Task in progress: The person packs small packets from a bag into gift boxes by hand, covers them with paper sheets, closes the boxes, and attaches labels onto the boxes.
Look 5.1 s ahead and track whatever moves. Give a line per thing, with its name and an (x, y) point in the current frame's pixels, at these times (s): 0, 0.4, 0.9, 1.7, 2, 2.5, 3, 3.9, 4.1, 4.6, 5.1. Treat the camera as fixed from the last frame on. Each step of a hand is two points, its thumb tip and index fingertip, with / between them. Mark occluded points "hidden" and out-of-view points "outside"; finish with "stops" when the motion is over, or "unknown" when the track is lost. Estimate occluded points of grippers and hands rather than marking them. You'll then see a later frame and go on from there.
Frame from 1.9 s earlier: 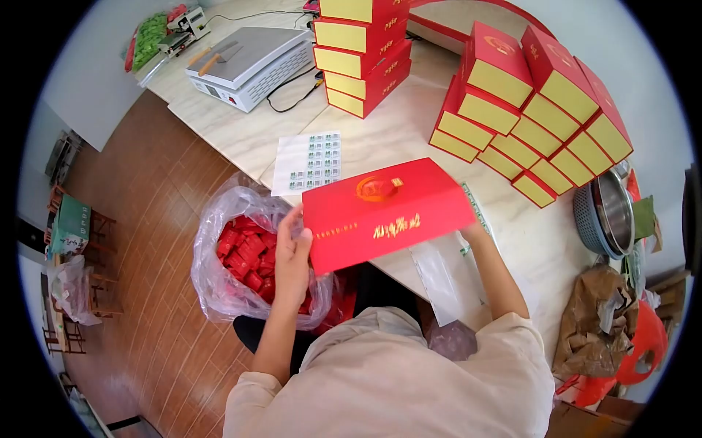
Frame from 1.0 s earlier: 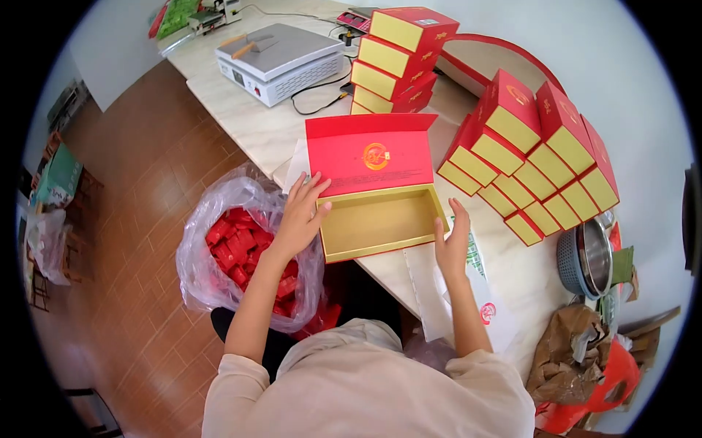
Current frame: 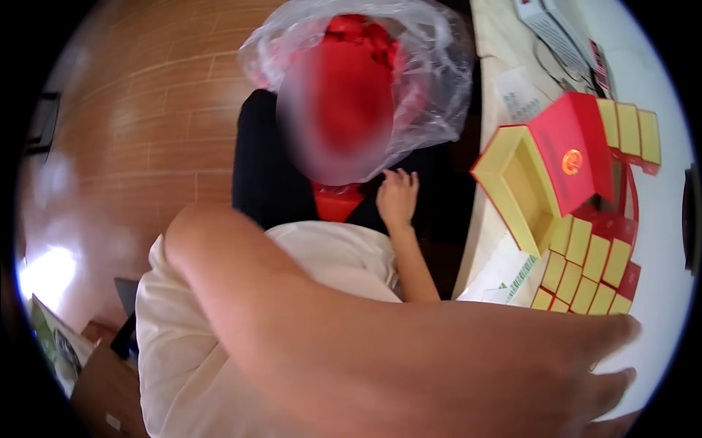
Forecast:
bunch of red packets: hidden hidden hidden hidden hidden (348, 120) (377, 126) (328, 169) (326, 188) (301, 169) (289, 148)
left hand: (480, 405)/(510, 385) (439, 436)/(490, 410) (289, 154)/(277, 118) (260, 121)/(264, 106) (258, 122)/(262, 108) (260, 124)/(263, 113) (320, 117)/(305, 90) (322, 131)/(343, 143) (336, 157)/(350, 175) (309, 161)/(317, 165) (285, 126)/(305, 131)
right hand: (385, 184)/(387, 172) (384, 192)/(387, 182) (376, 138)/(383, 123) (414, 64)/(425, 66) (401, 65)/(419, 73) (343, 134)/(349, 108) (373, 122)/(378, 114) (339, 188)/(352, 169) (325, 195)/(344, 175) (342, 126)/(348, 123) (330, 116)/(326, 107)

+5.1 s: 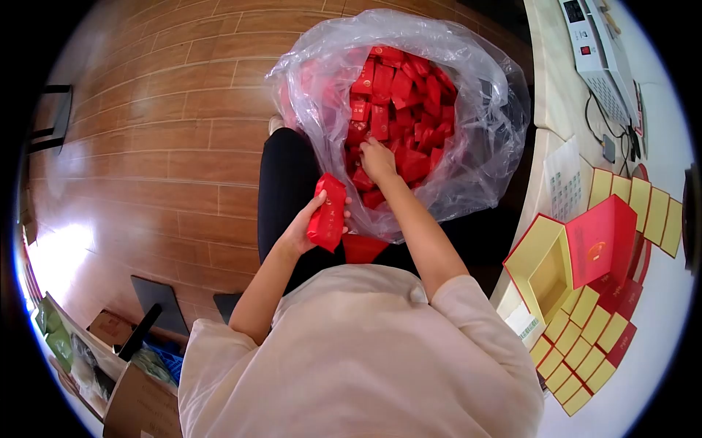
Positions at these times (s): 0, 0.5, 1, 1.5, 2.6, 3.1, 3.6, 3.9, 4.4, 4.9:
bunch of red packets: (327, 214) (334, 201) (337, 202) (342, 204) (349, 270) (407, 282) (553, 269) (545, 271) (536, 263) (544, 266)
left hand: (322, 191)/(343, 192) (332, 187)/(334, 178) (340, 188)/(339, 176) (352, 196)/(336, 176) (362, 284)/(360, 246) (425, 296)/(428, 251) (574, 274)/(583, 242) (572, 264)/(568, 237) (564, 256)/(583, 233) (360, 198)/(363, 189)
right hand: (366, 159)/(363, 147) (357, 220)/(355, 210) (360, 173)/(381, 168) (368, 187)/(372, 183) (364, 255)/(365, 239) (437, 280)/(445, 247) (586, 273)/(584, 251) (579, 269)/(570, 253) (561, 255)/(564, 254) (458, 200)/(468, 193)

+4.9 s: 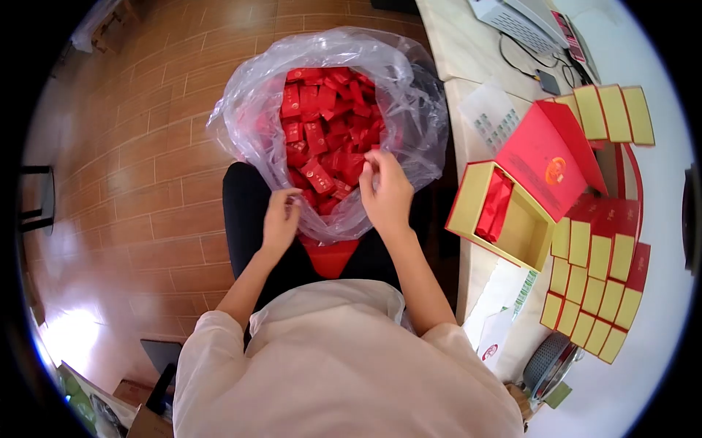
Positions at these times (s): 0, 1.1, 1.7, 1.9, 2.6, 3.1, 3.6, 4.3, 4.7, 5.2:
bunch of red packets: hidden (301, 191) (300, 207) (292, 205) (283, 211) (279, 203) (290, 212) (287, 211) (283, 211) (286, 235)
left hand: (297, 202)/(298, 192) (268, 183)/(280, 181) (288, 192)/(293, 181) (267, 189)/(271, 179) (288, 204)/(272, 193) (282, 189)/(281, 190) (294, 193)/(285, 186) (293, 196)/(280, 190) (287, 199)/(276, 191) (294, 224)/(270, 199)
right hand: (367, 167)/(372, 157) (318, 196)/(307, 180) (309, 216)/(315, 196) (315, 216)/(317, 202) (300, 210)/(301, 201) (317, 192)/(325, 175) (302, 206)/(288, 186) (330, 215)/(328, 197) (338, 193)/(320, 204) (308, 237)/(312, 256)

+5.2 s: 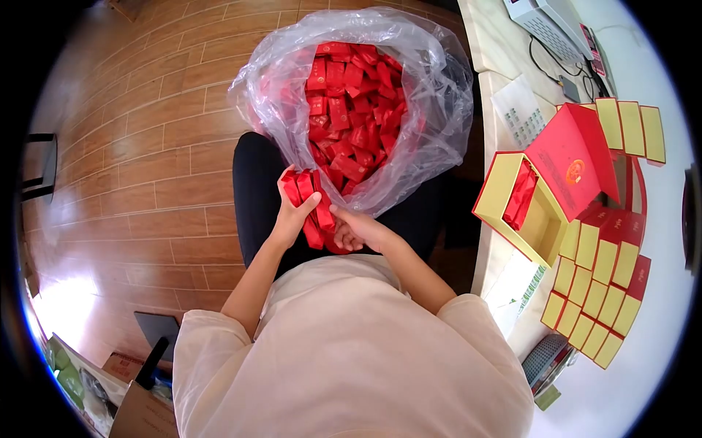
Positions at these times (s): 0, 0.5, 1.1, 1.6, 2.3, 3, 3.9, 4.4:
bunch of red packets: (308, 206) (312, 243) (567, 219) (606, 261) (536, 220) (531, 214) stops
left hand: (318, 195)/(293, 168) (315, 238)/(304, 215) (585, 226)/(584, 177) (625, 272)/(627, 231) (555, 212)/(558, 188) (405, 150)/(410, 141) (293, 133)/(298, 130) (295, 132)/(300, 128)
right hand: (330, 210)/(331, 231) (318, 228)/(313, 212) (598, 216)/(600, 189) (629, 262)/(630, 240) (560, 211)/(558, 198) (519, 249)/(518, 253) (362, 66)/(355, 85) (361, 74)/(355, 77)

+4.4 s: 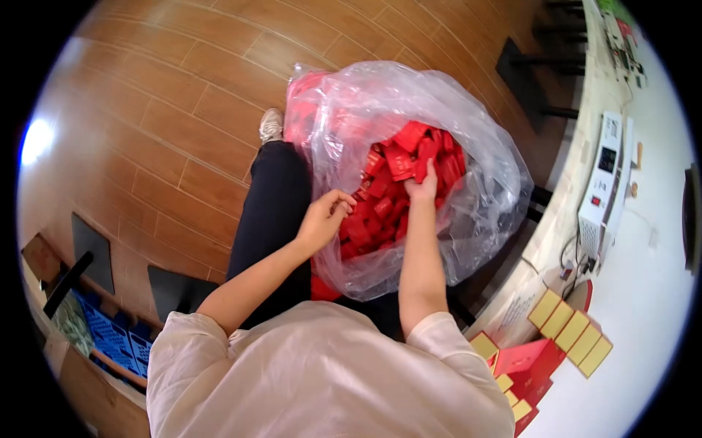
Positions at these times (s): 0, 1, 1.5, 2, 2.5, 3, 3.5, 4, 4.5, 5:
bunch of red packets: (412, 159) (365, 303) (357, 281) (333, 271) (329, 272) (310, 281) (315, 297) (354, 295) (327, 335) (482, 407)
left hand: (346, 204)/(353, 203) (360, 293)/(366, 290) (358, 284)/(352, 248) (355, 264)/(322, 222) (348, 277)/(336, 248) (334, 294)/(322, 249) (337, 316)/(333, 277) (374, 313)/(367, 269) (338, 340)/(340, 314) (495, 416)/(513, 397)
right hand: (431, 157)/(422, 151) (385, 335)/(388, 297) (368, 319)/(389, 294) (346, 306)/(359, 294) (369, 324)/(371, 315) (371, 239)/(385, 229) (362, 234)/(374, 227) (372, 322)/(389, 293) (350, 349)/(350, 323) (495, 424)/(510, 412)

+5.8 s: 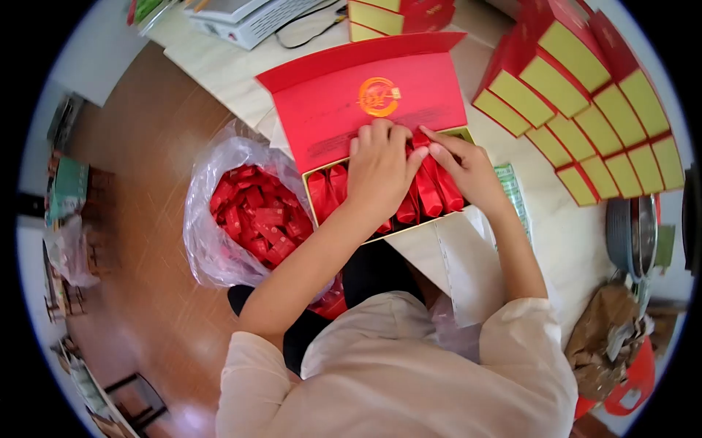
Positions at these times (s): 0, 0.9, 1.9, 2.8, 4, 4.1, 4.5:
bunch of red packets: (426, 181) (392, 198) hidden hidden hidden hidden hidden
left hand: (422, 153)/(404, 133) (262, 291)/(264, 288) (255, 274)/(252, 270) (251, 278)/(252, 278) (248, 269)/(259, 268) stops
right hand: (429, 153)/(424, 129) (279, 282)/(271, 269) (275, 266)/(275, 269) (270, 248)/(277, 246) (268, 226)/(271, 220) (255, 244)/(257, 241) (266, 238)/(270, 233)

